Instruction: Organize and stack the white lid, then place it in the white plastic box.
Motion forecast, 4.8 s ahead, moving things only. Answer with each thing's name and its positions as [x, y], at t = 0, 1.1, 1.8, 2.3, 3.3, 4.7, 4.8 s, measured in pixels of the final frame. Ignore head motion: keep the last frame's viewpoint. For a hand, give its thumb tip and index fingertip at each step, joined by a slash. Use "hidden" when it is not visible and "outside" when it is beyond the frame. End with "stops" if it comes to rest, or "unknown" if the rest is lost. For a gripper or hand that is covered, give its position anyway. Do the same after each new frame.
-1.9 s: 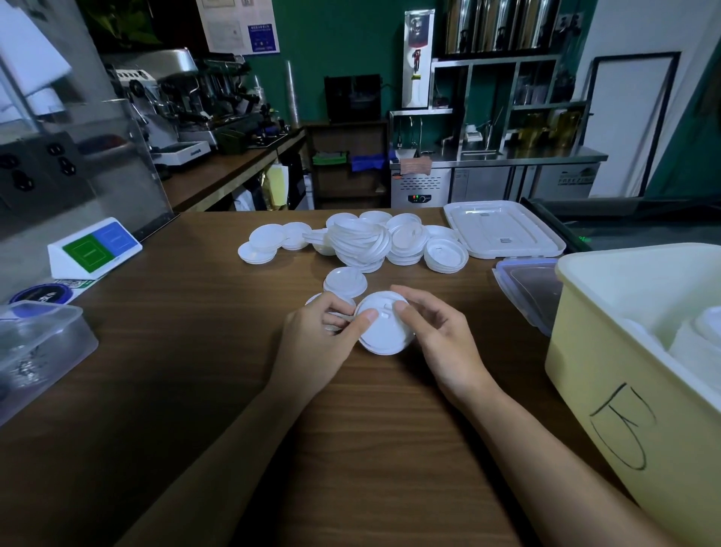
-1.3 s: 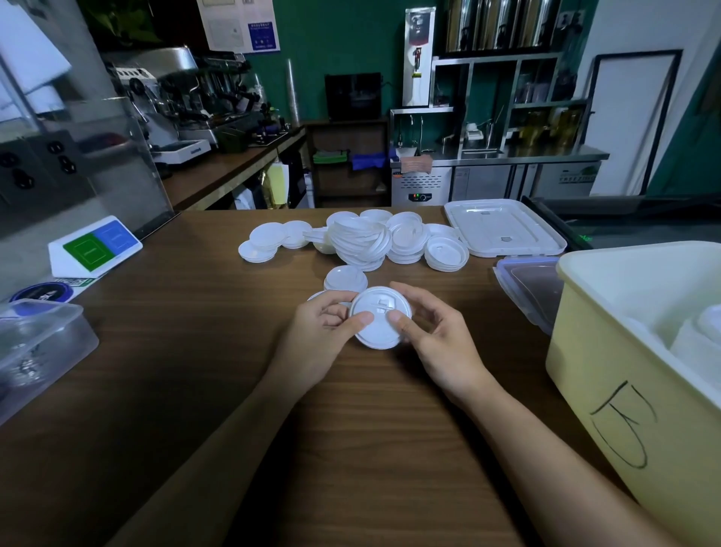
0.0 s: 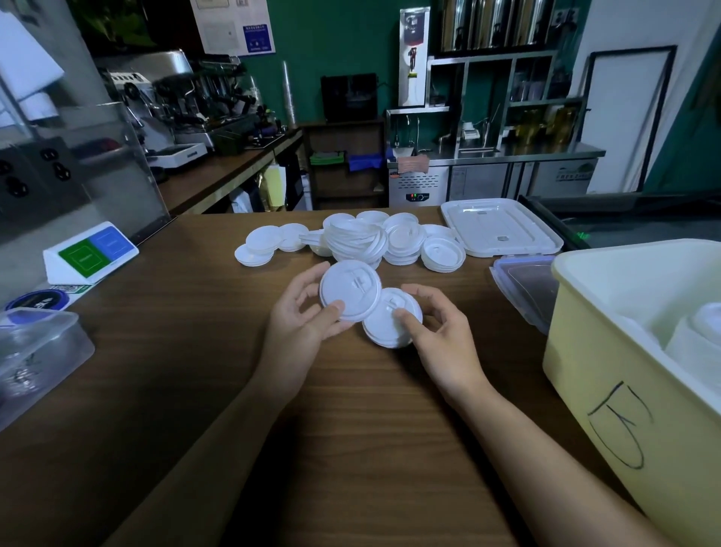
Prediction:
stack of white lids: [392, 318] [382, 325] [394, 321] [392, 322] [356, 317] [365, 323] [374, 336]
white cup lid: [350, 290] [382, 322] [394, 315] hidden hidden hidden hidden
white cup lid: [342, 284] [342, 284] [346, 304] [382, 312] [355, 311] [364, 317] [373, 330]
white cup lid: [265, 238] [265, 238] [265, 238] [265, 238] [265, 238] [311, 295] [307, 294]
white cup lid: [254, 255] [254, 255] [254, 255] [254, 255] [254, 255] [281, 318] [285, 324]
left hand: [341, 305]/[331, 269] [362, 310]/[364, 302] [349, 318]/[336, 311] [396, 330]/[378, 288] [310, 305]/[306, 287] [293, 331]/[287, 327] [299, 334]/[292, 331]
right hand: [398, 311]/[401, 291] [397, 309]/[393, 293] [405, 301]/[402, 289] [407, 297]/[398, 292] [365, 300]/[361, 287] [372, 320]/[371, 294] [383, 330]/[378, 306]

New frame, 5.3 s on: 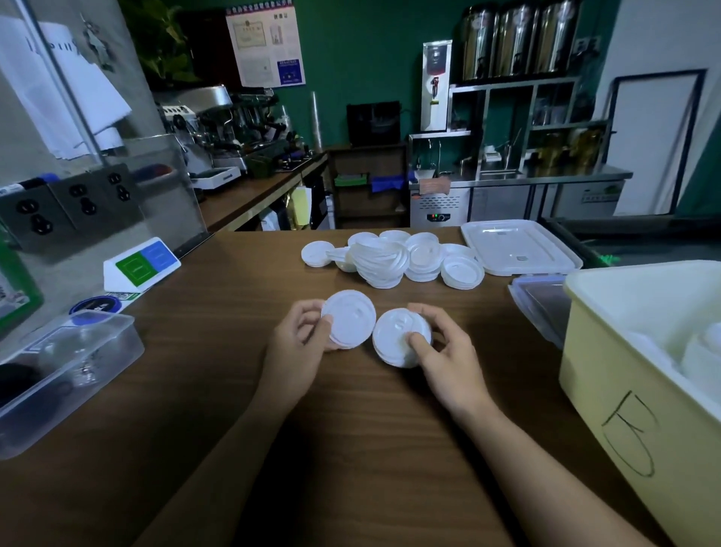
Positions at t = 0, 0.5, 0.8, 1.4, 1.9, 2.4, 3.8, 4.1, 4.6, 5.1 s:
stack of white lids: [401, 337] [394, 337] [396, 336] [403, 332] [400, 338] [391, 334] [380, 342] [382, 350] [390, 344] [660, 295]
white cup lid: [348, 318] [393, 329] [396, 332] [403, 328] hidden hidden hidden hidden hidden hidden
white cup lid: [332, 342] [332, 342] [352, 322] [343, 316] [373, 325] [381, 324] [374, 341] [384, 357] [417, 413] hidden
left hand: [325, 318]/[327, 308] [362, 336]/[365, 322] [365, 338]/[362, 322] [343, 327]/[336, 314] [360, 328]/[360, 313] [368, 332]/[364, 322] [369, 341]/[366, 324] [372, 353]/[367, 333] [378, 342]/[368, 328] [639, 272]/[591, 267]
right hand: [410, 336]/[407, 310] [403, 320]/[401, 308] [400, 327]/[403, 306] [408, 320]/[412, 306] [407, 330]/[403, 309] [393, 327]/[404, 309] [382, 349]/[390, 315] [384, 357]/[392, 322] [393, 323]/[397, 296] [675, 241]/[675, 242]

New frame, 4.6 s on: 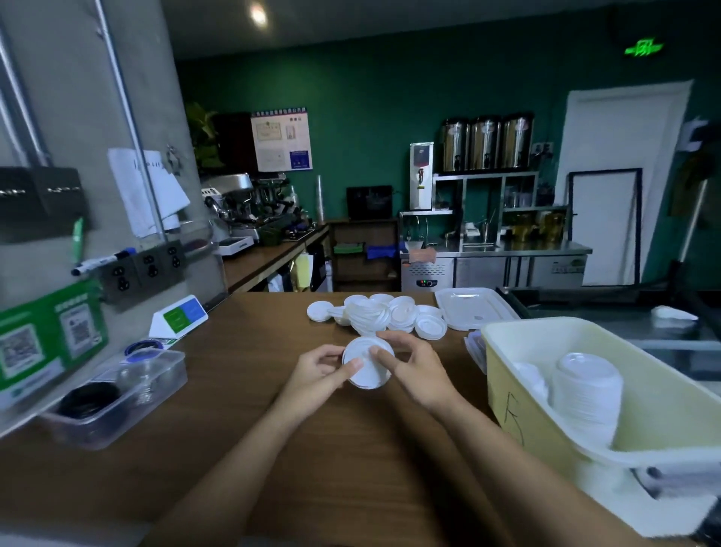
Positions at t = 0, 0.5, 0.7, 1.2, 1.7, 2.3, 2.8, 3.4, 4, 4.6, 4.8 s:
stack of white lids: [368, 362] [494, 328] [533, 326] [532, 333] [523, 356] [524, 360] stops
white cup lid: [368, 361] [492, 322] [531, 319] [530, 328] [521, 352] [522, 356] [523, 364] hidden hidden hidden hidden
left hand: [361, 362]/[355, 354] [485, 317]/[470, 315] [525, 308]/[502, 329] [533, 327]/[509, 321] [523, 363]/[515, 337] [527, 363]/[518, 338] [525, 374]/[515, 350] [474, 340]/[465, 317] [375, 385]/[368, 365] [368, 340]/[352, 306] [356, 328]/[352, 295]
right hand: [370, 348]/[374, 334] [499, 302]/[505, 303] [549, 326]/[540, 307] [539, 366]/[529, 312] [535, 383]/[516, 337] [537, 373]/[525, 349] [539, 380]/[525, 354] [488, 332]/[487, 306] [392, 390]/[402, 360] [370, 350]/[389, 310] [365, 341]/[384, 300]

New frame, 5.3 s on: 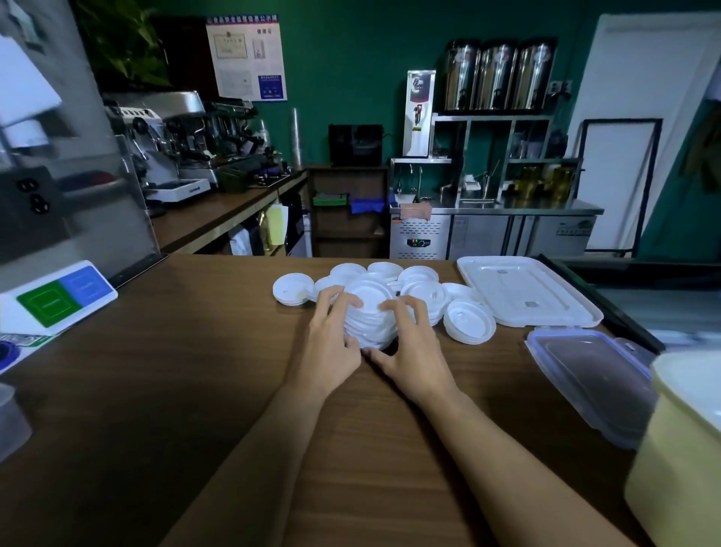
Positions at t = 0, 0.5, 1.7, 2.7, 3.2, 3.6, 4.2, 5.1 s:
pile of white lids: [370, 312] [378, 378] hidden hidden hidden hidden hidden hidden
stack of white lids: hidden hidden [427, 492] [472, 486] [504, 493] [537, 507] [509, 465] [478, 509]
white cup lid: hidden hidden hidden hidden [472, 453] [452, 459] [417, 463] [477, 509]
left hand: [342, 342]/[362, 310] [345, 391]/[366, 376] [405, 459]/[406, 445] [478, 496]/[466, 478] [421, 482]/[442, 445] [463, 519]/[458, 496] [432, 493]/[411, 479] [447, 494]/[435, 446]
right hand: [365, 350]/[380, 311] [383, 452]/[392, 377] [460, 478]/[475, 484] [462, 516]/[457, 459] [495, 487]/[502, 458] [532, 492]/[537, 485] [511, 467]/[513, 444] [493, 480]/[483, 444]

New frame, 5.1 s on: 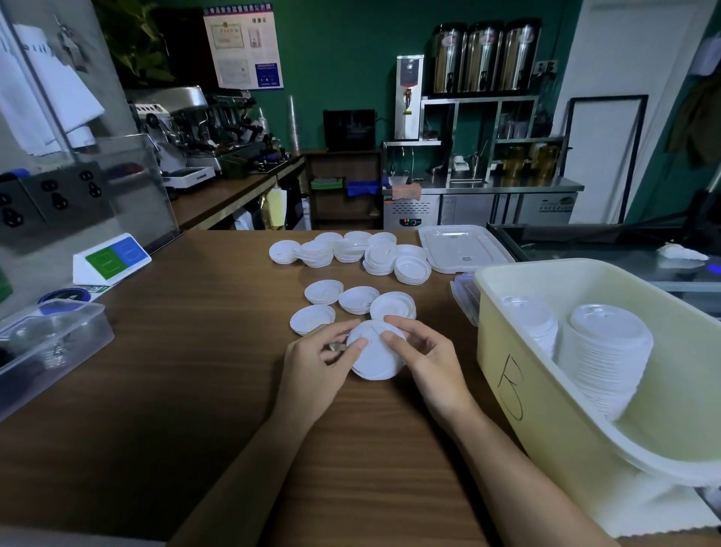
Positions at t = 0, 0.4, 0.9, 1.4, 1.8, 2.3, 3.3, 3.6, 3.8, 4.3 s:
stack of white lids: [377, 351] [375, 350] [404, 341] [403, 336] [374, 353] [373, 356] [390, 347] [395, 343] [382, 349] [380, 350]
white cup lid: [375, 348] [375, 347] [404, 338] [403, 334] hidden hidden hidden hidden hidden hidden
white cup lid: hidden hidden [355, 343] [355, 333] [373, 352] [373, 354] [390, 344] [395, 340] hidden hidden
white cup lid: [312, 319] [312, 319] [312, 319] [312, 319] [312, 319] [312, 319] [325, 326] [341, 327] [372, 344] [372, 349]
left hand: [360, 342]/[355, 319] [366, 344]/[358, 318] [346, 362]/[349, 354] [335, 330]/[342, 325] [348, 336]/[359, 324] [350, 339]/[356, 329] [327, 341]/[325, 334] [321, 330]/[329, 310] [350, 341]/[363, 315] [363, 343]/[367, 316]
right hand: [386, 336]/[385, 320] [386, 338]/[387, 316] [414, 334]/[410, 320] [409, 334]/[403, 320] [375, 339]/[380, 325] [377, 341]/[379, 323] [390, 345]/[394, 323] [400, 340]/[396, 317] [393, 331]/[386, 319] [384, 348]/[385, 320]

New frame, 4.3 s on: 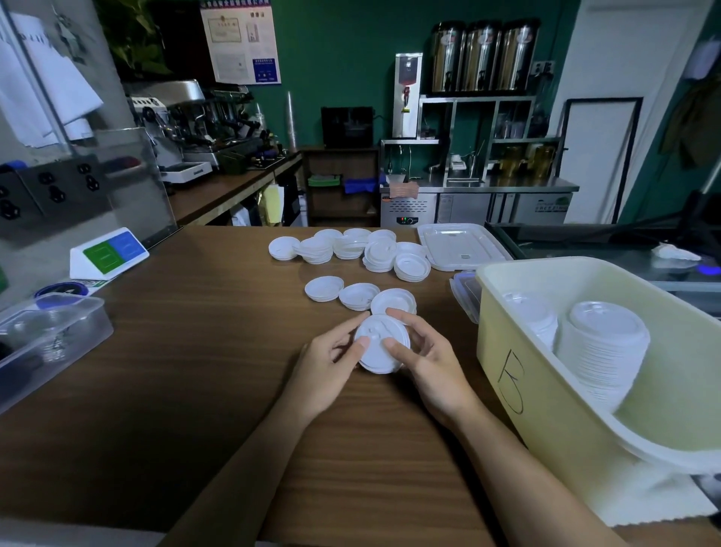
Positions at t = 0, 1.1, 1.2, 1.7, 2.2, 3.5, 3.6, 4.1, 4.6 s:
stack of white lids: [382, 345] [427, 361] [427, 359] [401, 333] [407, 330] [410, 326] [412, 325] [401, 324] [396, 324]
white cup lid: [382, 342] [428, 355] [427, 353] [399, 327] [407, 325] [410, 320] hidden hidden hidden
white cup lid: [393, 303] [395, 308] [394, 308] [356, 314] [362, 313] [371, 297] [379, 299] [401, 321] [396, 320]
left hand: [365, 338]/[369, 312] [390, 326]/[398, 306] [388, 327]/[397, 316] [356, 335]/[360, 323] [362, 330]/[363, 332] [366, 298]/[364, 288] [364, 293]/[366, 283] [386, 313]/[386, 312] [384, 310]/[378, 307]
right hand: [386, 343]/[387, 316] [435, 351]/[436, 331] [435, 350]/[434, 331] [403, 327]/[407, 310] [410, 323]/[413, 309] [422, 321]/[417, 306] [422, 320]/[419, 304] [413, 310]/[411, 302] [413, 309]/[407, 300]

